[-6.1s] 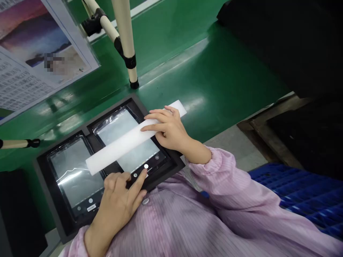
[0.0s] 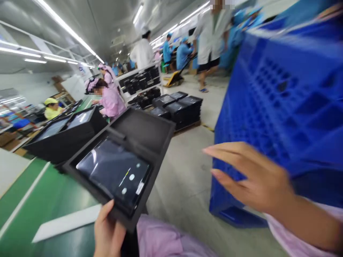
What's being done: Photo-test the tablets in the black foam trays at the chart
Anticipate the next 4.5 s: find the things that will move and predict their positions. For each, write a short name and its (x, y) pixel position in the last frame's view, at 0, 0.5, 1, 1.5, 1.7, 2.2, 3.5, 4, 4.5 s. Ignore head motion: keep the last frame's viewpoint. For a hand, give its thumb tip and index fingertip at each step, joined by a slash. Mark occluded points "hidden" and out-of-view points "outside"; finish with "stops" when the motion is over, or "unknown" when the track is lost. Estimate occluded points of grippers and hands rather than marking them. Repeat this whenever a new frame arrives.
black foam tray: (122, 158) (142, 137) (145, 137) (145, 141) (145, 144) (148, 149) (149, 153) hidden hidden
black tablet: (114, 171) (138, 147) (141, 147) (142, 152) (141, 156) (145, 161) (145, 166) hidden hidden
left hand: (114, 193)/(115, 184) (144, 165)/(135, 155) (151, 170)/(138, 158) (150, 176)/(137, 163) (151, 179)/(136, 166) (154, 190)/(139, 174) (151, 198)/(136, 181) outside outside
right hand: (197, 173)/(187, 160) (162, 151)/(153, 151) (168, 157)/(156, 152) (172, 158)/(160, 152) (170, 158)/(159, 151) (192, 169)/(173, 161) (189, 163)/(184, 151) unknown

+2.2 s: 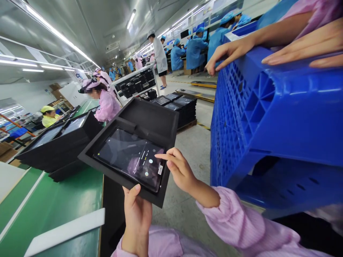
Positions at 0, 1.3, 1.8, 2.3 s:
left hand: (138, 183)/(126, 170) (135, 190)/(125, 177) outside/(111, 251) outside
right hand: (168, 162)/(155, 156) (169, 157)/(166, 147) unknown

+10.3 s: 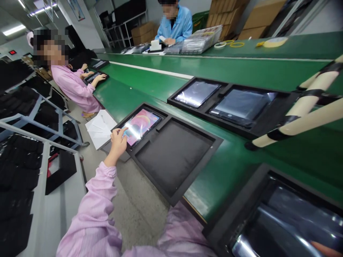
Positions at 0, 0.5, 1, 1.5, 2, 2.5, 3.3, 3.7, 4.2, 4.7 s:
black tablet: (287, 225) (287, 225) (287, 225) (287, 225) (287, 225) (287, 225) outside outside hidden hidden
left hand: (125, 136)/(127, 129) (126, 143)/(129, 140) (232, 228)/(250, 219) (279, 245)/(273, 225) outside outside/(264, 229) outside unknown

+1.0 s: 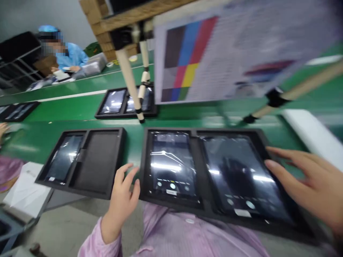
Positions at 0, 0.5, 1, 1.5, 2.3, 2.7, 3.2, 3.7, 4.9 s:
white foam strip: (319, 139) (319, 139) outside outside outside stops
black tablet: (171, 166) (171, 166) (171, 166) (171, 166) (181, 166) (182, 150) (206, 139) (206, 140) (193, 171)
left hand: (133, 179)/(136, 166) (156, 167)/(155, 159) (174, 208)/(181, 199) (165, 179)/(155, 164) (173, 175)/(165, 167) (162, 183)/(154, 167) (213, 196)/(159, 159) (216, 196)/(161, 161) (170, 181)/(159, 164)
right hand: (271, 163)/(268, 150) (288, 178)/(277, 165) outside outside (290, 177)/(294, 159) (290, 206)/(253, 157) (314, 182)/(242, 160) (299, 179)/(241, 161) (342, 174)/(320, 126)

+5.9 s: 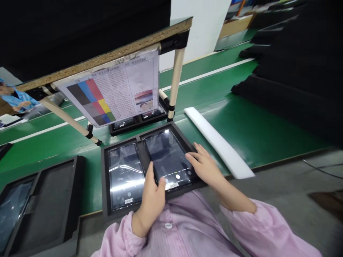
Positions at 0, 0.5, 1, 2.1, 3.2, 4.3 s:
black tablet: (168, 158) (164, 169) (99, 168) (111, 163) hidden (169, 158)
left hand: (163, 177)/(152, 163) (147, 171)/(138, 161) (132, 187)/(83, 178) (87, 196)/(87, 176) unknown
right hand: (185, 155)/(184, 156) (177, 162)/(179, 143) (156, 153)/(136, 151) (155, 155)/(135, 152) (185, 148)/(174, 146) (185, 153)/(178, 154)

